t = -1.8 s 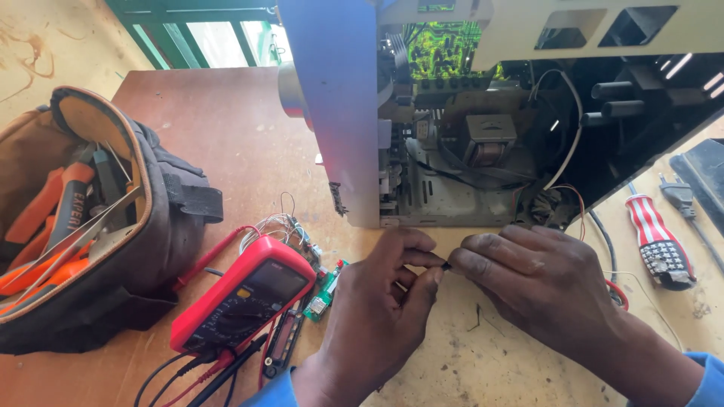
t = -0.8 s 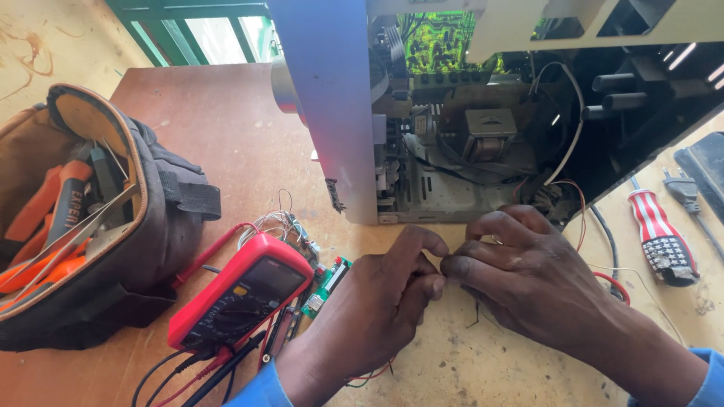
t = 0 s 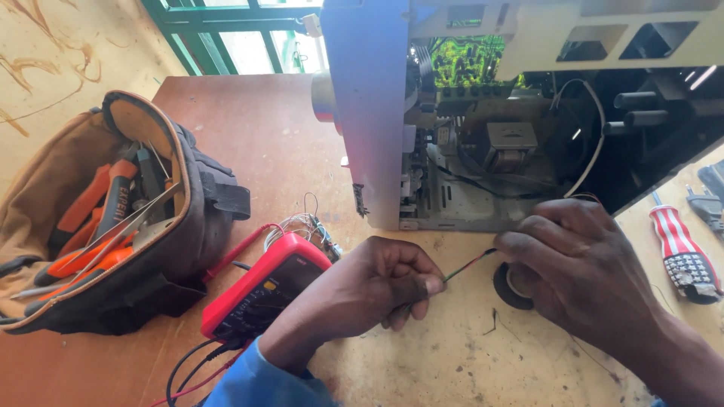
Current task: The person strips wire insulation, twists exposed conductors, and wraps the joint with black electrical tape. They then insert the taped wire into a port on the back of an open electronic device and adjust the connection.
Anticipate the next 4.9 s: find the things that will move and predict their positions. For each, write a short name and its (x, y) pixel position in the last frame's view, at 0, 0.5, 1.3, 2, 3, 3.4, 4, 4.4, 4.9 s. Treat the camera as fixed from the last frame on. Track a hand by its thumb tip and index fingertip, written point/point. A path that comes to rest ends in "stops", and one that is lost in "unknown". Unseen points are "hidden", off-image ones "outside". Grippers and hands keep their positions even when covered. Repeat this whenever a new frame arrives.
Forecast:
bunch of thin wires: (467, 265) (457, 270) (433, 253) (423, 220) (420, 218) (413, 212) (405, 209) (399, 214) (430, 224)
left hand: (443, 283)/(438, 294) (430, 272)/(437, 283) (419, 248)/(410, 269) (356, 193)/(348, 197) (358, 201)/(342, 172) (359, 209)/(329, 161) (360, 226)/(343, 168) (367, 240)/(350, 173) (388, 236)/(352, 230)
right hand: (513, 259)/(504, 250) (473, 283)/(459, 231) (460, 257)/(461, 262) (445, 222)/(447, 244) (430, 219)/(443, 230) (420, 211)/(430, 217) (414, 212)/(422, 218) (409, 217)/(413, 212) (437, 241)/(443, 234)

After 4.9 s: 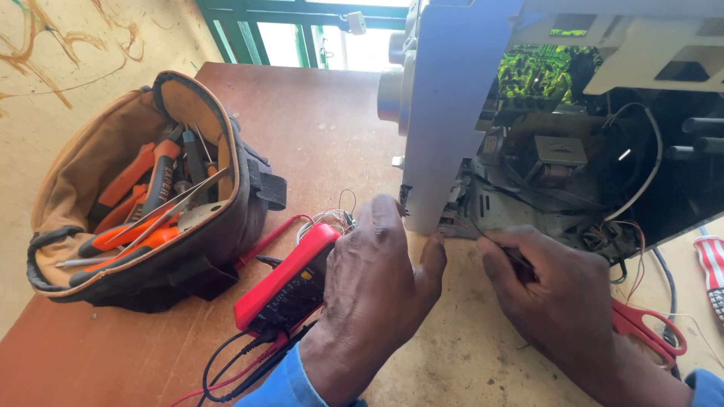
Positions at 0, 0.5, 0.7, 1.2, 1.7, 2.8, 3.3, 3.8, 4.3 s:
black electrical tape roll: hidden (554, 304) (554, 304) (554, 304) (554, 304) (554, 304) (560, 300) (551, 307) (535, 288)
bunch of thin wires: (477, 230) (484, 247) (497, 274) (521, 299) (517, 305) (522, 305) (508, 295) (566, 313) (566, 313)
left hand: (438, 238)/(400, 229) (488, 252)/(499, 256) (483, 246)/(484, 270) (511, 265)/(518, 276) (505, 262)/(508, 282) (514, 267)/(527, 255) (473, 256)/(484, 249) (465, 261)/(474, 224) (533, 286)/(526, 257)
right hand: (485, 248)/(490, 241) (485, 268)/(488, 262) (510, 262)/(506, 246) (507, 248)/(506, 263) (529, 247)/(521, 241) (508, 251)/(497, 263) (545, 332)/(582, 327) (559, 293)/(561, 316) (560, 274)/(541, 281)

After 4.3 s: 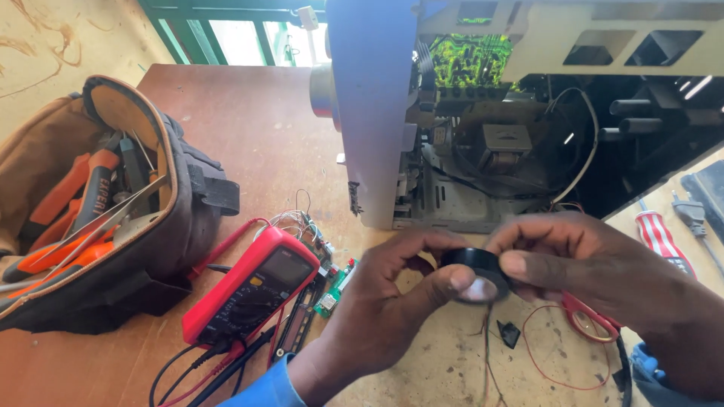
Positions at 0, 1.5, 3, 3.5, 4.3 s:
black electrical tape roll: (475, 277) (450, 260) (424, 277) stops
left hand: (466, 276)/(466, 247) (423, 289)/(417, 256) (407, 262)/(418, 252) (406, 257)/(416, 252) (415, 247)/(428, 249)
right hand: (505, 261)/(489, 269) (466, 300)/(516, 264) (442, 296)/(455, 283) (459, 283)/(446, 263) (463, 288)/(470, 300)

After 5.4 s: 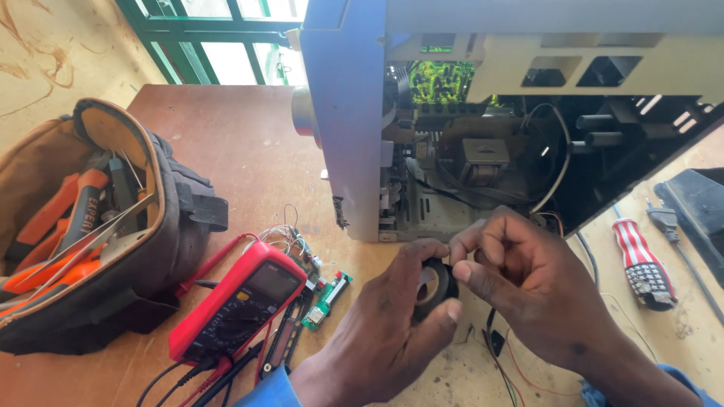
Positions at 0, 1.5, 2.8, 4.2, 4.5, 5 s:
black electrical tape roll: (432, 288) (426, 281) (435, 281) hidden (388, 283) (388, 283)
red-handled scissors: hidden (662, 336) (529, 296) (465, 275) (460, 270) (460, 270)
left hand: (454, 304)/(446, 258) (417, 301)/(448, 287) (439, 297)/(463, 248) (406, 304)/(433, 224) (441, 337)/(452, 230) (463, 347)/(457, 226)
right hand: (463, 269)/(503, 271) (689, 366)/(686, 319) (557, 314)/(533, 282) (483, 282)/(492, 288) (493, 296)/(468, 260) (494, 291)/(483, 255)

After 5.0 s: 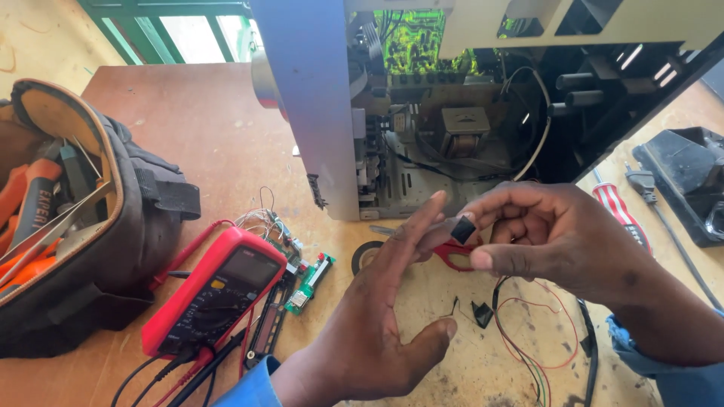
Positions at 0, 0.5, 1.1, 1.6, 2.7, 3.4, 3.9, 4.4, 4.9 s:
bunch of thin wires: (498, 317) (498, 317) (498, 317) (527, 302) (477, 240) (472, 249) (460, 245) (456, 254) (453, 249)
cut piece of black tape: (463, 230) (462, 227) (504, 202) (537, 176) (494, 195) (490, 199) (484, 160) (479, 187) (483, 178)
left hand: (446, 322)/(436, 198) (450, 331)/(439, 194) (471, 323)/(498, 283) (524, 306)/(521, 306) (475, 258)/(483, 252) (465, 263)/(473, 255) (444, 253)/(450, 278) (446, 257)/(442, 285) (441, 254)/(450, 277)
right hand: (477, 263)/(464, 228) (477, 231)/(486, 242) (522, 196)/(527, 210) (540, 215)/(548, 191) (494, 247)/(507, 202) (476, 243)/(504, 209) (479, 257)/(490, 179) (473, 264)/(492, 196) (472, 257)/(496, 189)

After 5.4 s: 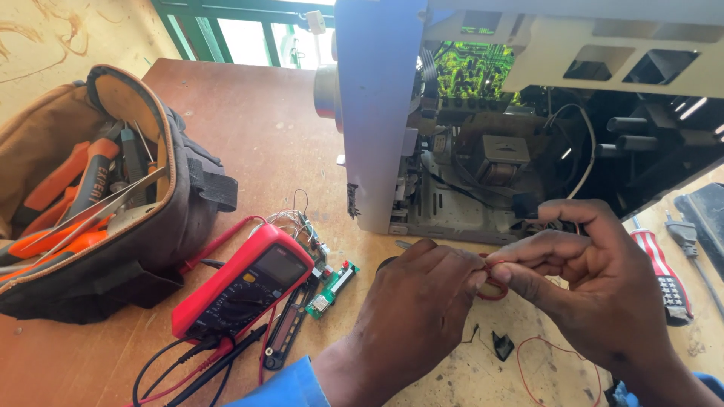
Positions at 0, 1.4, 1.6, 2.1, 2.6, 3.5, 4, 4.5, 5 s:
cut piece of black tape: (525, 207) (515, 213) (512, 208) (522, 218) (480, 258) (489, 258) stops
left hand: (477, 277)/(476, 282) (482, 272)/(486, 277) (476, 270)/(484, 276) (465, 259)/(464, 270) (464, 258)/(471, 265) (488, 269)/(487, 269) (470, 269)/(473, 285) (471, 267)/(477, 278) (472, 271)/(477, 274)
right hand: (502, 275)/(538, 221) (503, 274)/(525, 224) (498, 276)/(517, 222) (527, 256)/(536, 228) (486, 267)/(494, 279) (491, 264)/(497, 277) (489, 269)/(503, 253) (492, 271)/(503, 247) (494, 275)/(504, 249)

